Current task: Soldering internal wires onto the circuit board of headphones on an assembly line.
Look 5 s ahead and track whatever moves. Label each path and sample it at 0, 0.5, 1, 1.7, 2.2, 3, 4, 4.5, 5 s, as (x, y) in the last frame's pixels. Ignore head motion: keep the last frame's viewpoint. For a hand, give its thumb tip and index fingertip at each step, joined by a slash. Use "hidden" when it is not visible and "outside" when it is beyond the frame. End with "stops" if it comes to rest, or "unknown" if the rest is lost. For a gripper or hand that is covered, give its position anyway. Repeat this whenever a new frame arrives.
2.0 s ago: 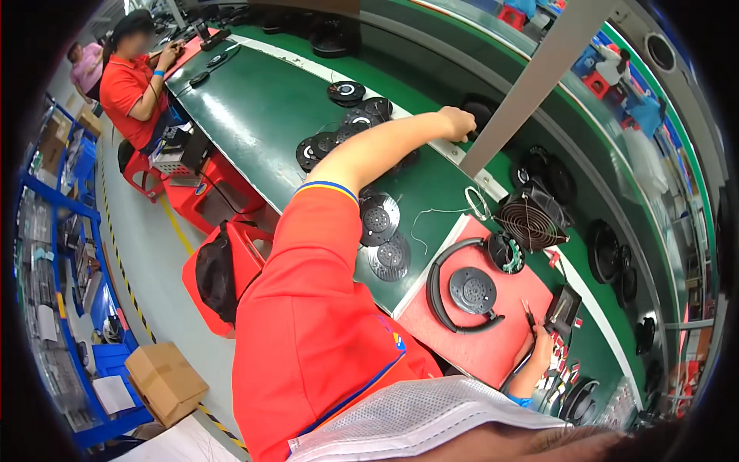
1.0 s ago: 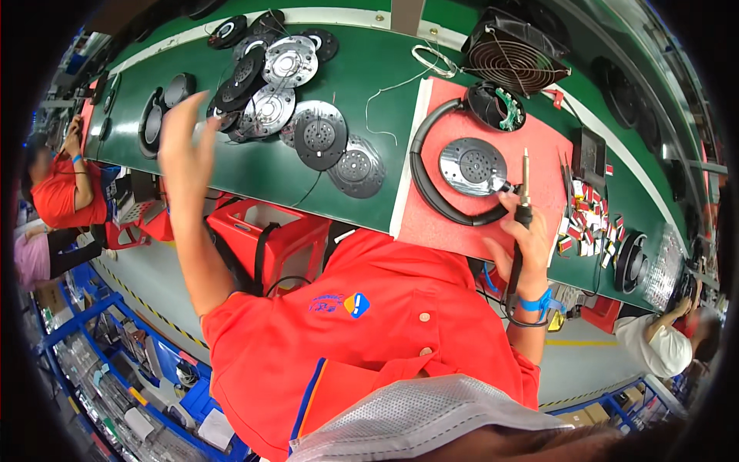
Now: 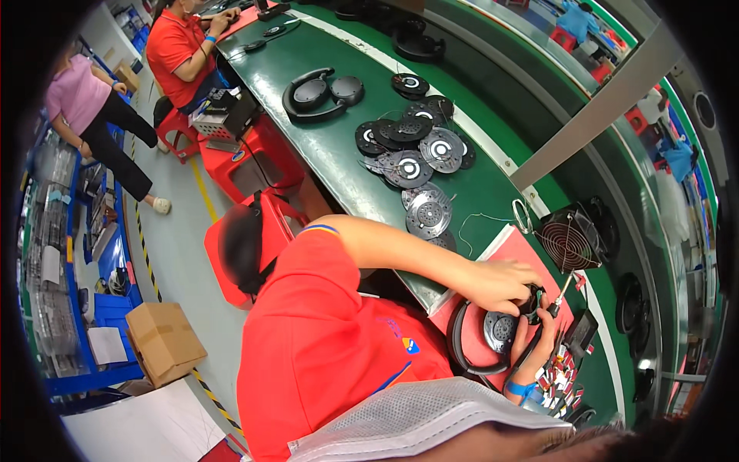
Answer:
soldering iron: (552, 312) (543, 304) (553, 314) (551, 330) (567, 327) (560, 318) (547, 317) (560, 314) (556, 310)
black headphones with open earcup: (497, 327) (494, 325) (490, 321) (492, 328) (493, 328) (492, 324) (481, 323) (492, 324) (491, 322)
round speaker plate with wires: (441, 241) (452, 245) (524, 239) (505, 323) (503, 329) (500, 305) (484, 299) (505, 305) (502, 303)
left hand: (509, 318)/(515, 304) (433, 263)/(452, 253) (518, 216)/(516, 217) (512, 313)/(517, 297) (528, 319)/(529, 312) (534, 308)/(532, 307) (519, 291)/(519, 288) (528, 306)/(530, 301) (529, 301)/(530, 299)
right hand: (527, 320)/(539, 310) (524, 318)/(529, 302) (525, 320)/(539, 310) (530, 336)/(535, 333) (548, 326)/(555, 326) (533, 318)/(548, 316) (518, 322)/(537, 315) (530, 314)/(547, 313) (527, 312)/(545, 309)

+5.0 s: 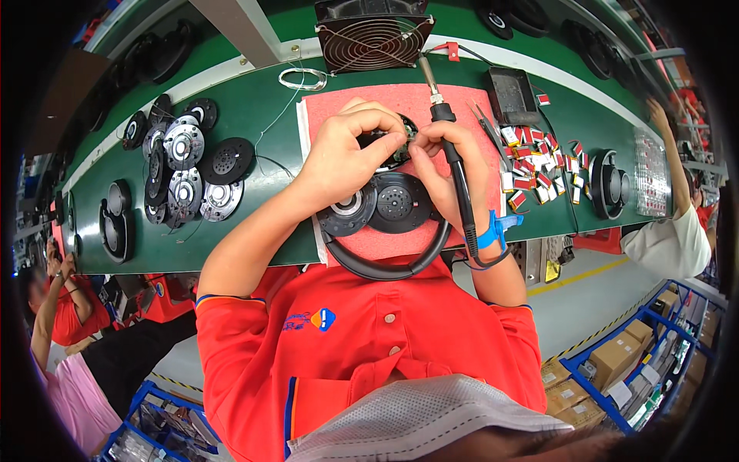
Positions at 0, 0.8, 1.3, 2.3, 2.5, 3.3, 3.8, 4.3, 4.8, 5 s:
soldering iron: (442, 115) (494, 149) (466, 153) (443, 167) (439, 168) (442, 169) (443, 170) (450, 171) (461, 162) (458, 130)
left hand: (398, 142)/(399, 137) (390, 129)/(385, 125) (388, 134)/(384, 133) (386, 132)/(386, 132) (386, 132)/(385, 132) (387, 134)/(385, 134) (388, 134)/(386, 133) (388, 135)/(386, 132) (394, 136)/(390, 133) (396, 137)/(391, 131)
right hand: (413, 151)/(424, 131) (487, 143)/(486, 127) (470, 182)/(464, 155) (449, 169)/(444, 171) (447, 171)/(441, 175) (451, 171)/(446, 177) (451, 172)/(447, 178) (458, 175)/(452, 179) (472, 171)/(461, 167) (439, 154)/(439, 145)

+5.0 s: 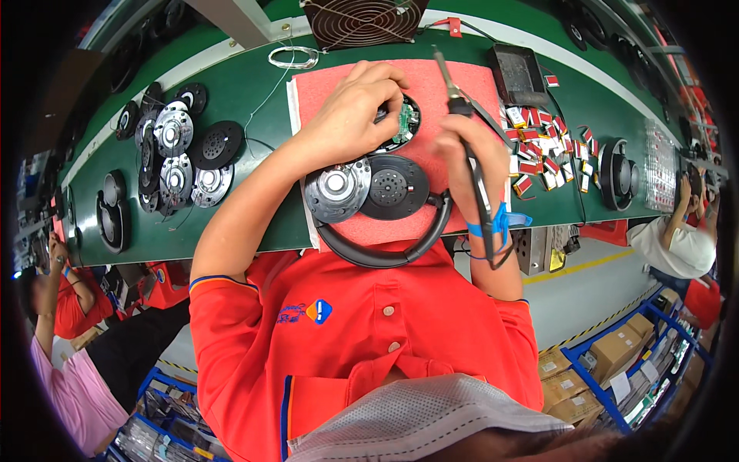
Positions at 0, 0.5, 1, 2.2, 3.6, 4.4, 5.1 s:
soldering iron: (460, 109) (440, 101) (437, 98) (464, 159) (449, 159) (448, 159) (457, 228)
round speaker plate with wires: (336, 187) (337, 185) (334, 188) (339, 188) (340, 188) (341, 189) (352, 170)
left hand: (394, 115)/(388, 109) (391, 117)/(387, 112) (391, 119)/(386, 113) (390, 121)/(387, 119) (391, 121)/(389, 115) (393, 120)/(393, 114) (208, 52)/(204, 48)
right hand: (439, 134)/(440, 124) (416, 133)/(420, 115) (416, 132)/(423, 115) (489, 178)/(463, 166) (466, 167)/(451, 167) (464, 167)/(450, 167) (445, 252)/(441, 248)

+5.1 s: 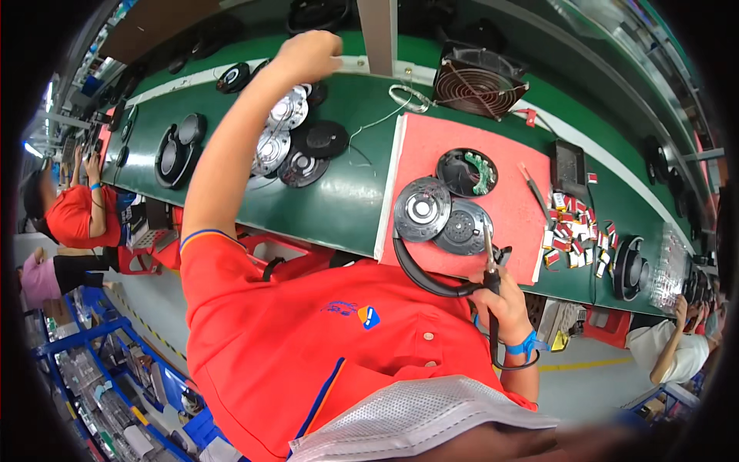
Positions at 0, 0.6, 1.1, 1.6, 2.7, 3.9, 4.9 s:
soldering iron: (492, 281) (604, 129) (573, 201) (536, 202) (508, 239) (536, 180) (519, 190)
black headphones with open earcup: (456, 225) (588, 85) (586, 97) (586, 97) hidden hidden hidden
black headphones with open earcup: (318, 12) (411, 15) (180, 60) (450, 217) (445, 217) (450, 216) (438, 220)
round speaker plate with wires: (321, 140) (321, 140) (321, 140) (321, 140) (326, 147) (428, 242) (421, 229)
left hand: (337, 62)/(332, 56) (377, 28)/(388, 10) (133, 98)/(136, 87) (411, 185)/(404, 174) (351, 161)/(365, 142) (458, 236)/(458, 229) (447, 177)/(445, 171)
right hand: (475, 301)/(476, 293) (591, 127)/(600, 116) (562, 218)/(566, 210) (522, 223)/(525, 214) (492, 263)/(491, 251) (500, 205)/(522, 191) (496, 206)/(503, 194)

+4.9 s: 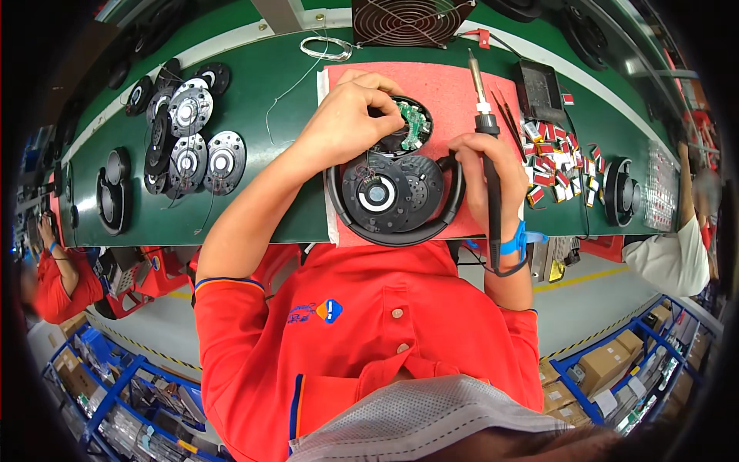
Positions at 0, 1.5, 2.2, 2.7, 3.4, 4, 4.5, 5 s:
soldering iron: (486, 126) (458, 159) (463, 160) stops
round speaker plate with wires: (376, 192) (377, 193) (379, 192) (371, 189) (371, 189) (364, 185) stops
right hand: (460, 149)/(466, 135) (470, 162)/(459, 164) (482, 165)/(465, 164) (478, 165)/(465, 167) (480, 166)/(465, 167) (487, 167)/(469, 167) (477, 165)/(464, 168) (477, 160)/(465, 167)

